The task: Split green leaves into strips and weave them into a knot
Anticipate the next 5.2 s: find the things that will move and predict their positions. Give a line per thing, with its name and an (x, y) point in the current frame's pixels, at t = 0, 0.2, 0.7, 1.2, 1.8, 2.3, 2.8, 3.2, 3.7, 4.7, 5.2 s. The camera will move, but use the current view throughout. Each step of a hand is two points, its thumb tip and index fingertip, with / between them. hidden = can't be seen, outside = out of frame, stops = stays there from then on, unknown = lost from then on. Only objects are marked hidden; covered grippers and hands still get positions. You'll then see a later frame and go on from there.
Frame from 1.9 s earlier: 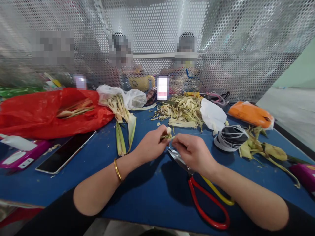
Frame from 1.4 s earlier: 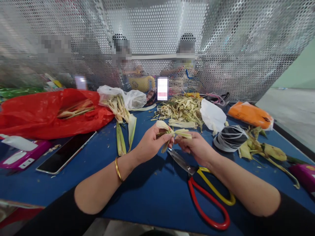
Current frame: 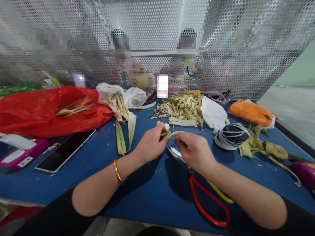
small woven leaf knot: (168, 133) (171, 139) (170, 130) (169, 135) (174, 135) (170, 133) (167, 129) (169, 133) (170, 134) (168, 138) (156, 125)
left hand: (169, 137)/(167, 136) (169, 143)/(169, 143) (173, 131)/(171, 131) (171, 139)/(169, 139) (176, 135)/(175, 135) (174, 134)/(175, 135) (169, 130)/(170, 130) (171, 133)/(173, 132) (173, 135)/(173, 136) (173, 138)/(172, 142) (160, 125)/(160, 128)
right hand: (178, 142)/(176, 148) (184, 143)/(180, 146) (173, 139)/(175, 143) (179, 142)/(178, 147) (180, 141)/(179, 144) (175, 138)/(177, 142) (182, 129)/(181, 130) (171, 143)/(168, 138) (175, 135)/(177, 141) (180, 132)/(180, 134) (215, 188)/(196, 165)

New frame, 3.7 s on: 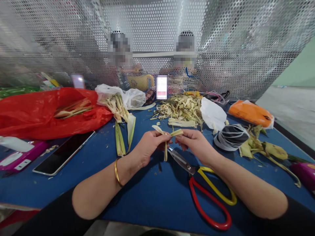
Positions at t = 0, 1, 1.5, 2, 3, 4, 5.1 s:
small woven leaf knot: (169, 136) (167, 139) (156, 126) (155, 127) (156, 126) (161, 130) (166, 137)
scissors with red and yellow handles: (197, 177) (197, 177) (195, 175) (206, 159) (186, 149) (186, 150) (192, 148)
left hand: (173, 136)/(172, 138) (173, 139)/(171, 143) (160, 126)/(159, 130) (160, 125)/(158, 129) (160, 122)/(159, 126) (166, 128)/(165, 132) (168, 132)/(172, 135)
right hand: (174, 137)/(176, 142) (179, 134)/(179, 135) (215, 190)/(196, 167) (211, 176)/(198, 157) (185, 145)/(180, 150) (175, 151)/(180, 154) (186, 154)/(185, 154)

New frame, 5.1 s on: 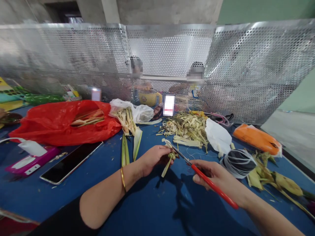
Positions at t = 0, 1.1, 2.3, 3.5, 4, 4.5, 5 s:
small woven leaf knot: (171, 155) (173, 150) (163, 142) (162, 142) (162, 142) (163, 140) (167, 142)
scissors with red and yellow handles: (198, 171) (201, 168) (197, 168) (195, 168) (196, 169) (195, 168) (200, 165)
left hand: (173, 151)/(177, 154) (175, 149)/(177, 150) (164, 139)/(167, 138) (163, 139)/(166, 139) (163, 138)/(166, 137) (151, 129)/(166, 136) (167, 142)/(166, 141)
right hand: (191, 177)/(190, 176) (191, 172)/(187, 157) (195, 173)/(191, 156) (193, 174)/(189, 159) (192, 169)/(189, 159) (193, 171)/(193, 159) (193, 165)/(195, 156)

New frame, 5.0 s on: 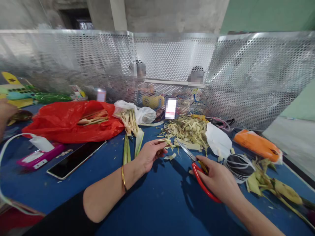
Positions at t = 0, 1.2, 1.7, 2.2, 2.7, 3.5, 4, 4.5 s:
small woven leaf knot: (167, 144) (181, 157) (182, 161) (182, 158) (179, 154) (168, 146) stops
scissors with red and yellow handles: (198, 167) (199, 190) (199, 190) (199, 190) (199, 190) (200, 167) (197, 177) (197, 180)
left hand: (168, 144)/(167, 143) (182, 155)/(181, 161) (182, 158)/(183, 161) (181, 156)/(185, 161) (179, 156)/(179, 153) (173, 145)/(167, 142) (170, 146)/(168, 142) (171, 148)/(169, 146)
right hand: (192, 168)/(194, 159) (185, 164)/(180, 151) (186, 162)/(181, 159) (187, 160)/(183, 158) (198, 176)/(196, 170) (198, 171)/(189, 162) (198, 175)/(186, 173) (193, 173)/(186, 182)

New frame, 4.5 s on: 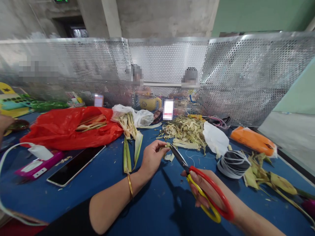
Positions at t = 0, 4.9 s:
scissors with red and yellow handles: (194, 176) (192, 169)
right hand: (191, 171)/(185, 181) (194, 174)/(194, 162)

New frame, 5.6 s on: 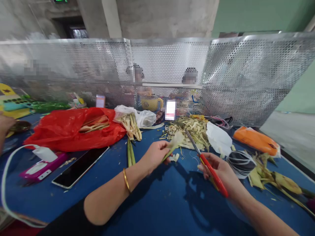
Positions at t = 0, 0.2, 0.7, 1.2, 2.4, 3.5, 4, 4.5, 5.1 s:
scissors with red and yellow handles: (204, 161) (208, 161) (207, 164) (202, 172) (203, 167) (208, 172) stops
broad tapered green leaf: (172, 147) (184, 166) (178, 159) (170, 152) (169, 159) (172, 169) (180, 176) (177, 173) (180, 167)
left hand: (172, 151)/(174, 151) (180, 168)/(181, 170) (184, 158)/(181, 165) (172, 150)/(172, 156) (177, 155)/(176, 157) stops
right hand: (196, 167)/(198, 158) (197, 162)/(200, 157) (197, 166)/(197, 157) (194, 178)/(193, 165) (204, 168)/(205, 160) (171, 160)/(177, 165) (183, 162)/(181, 156) (179, 168)/(178, 166) (182, 158)/(182, 156)

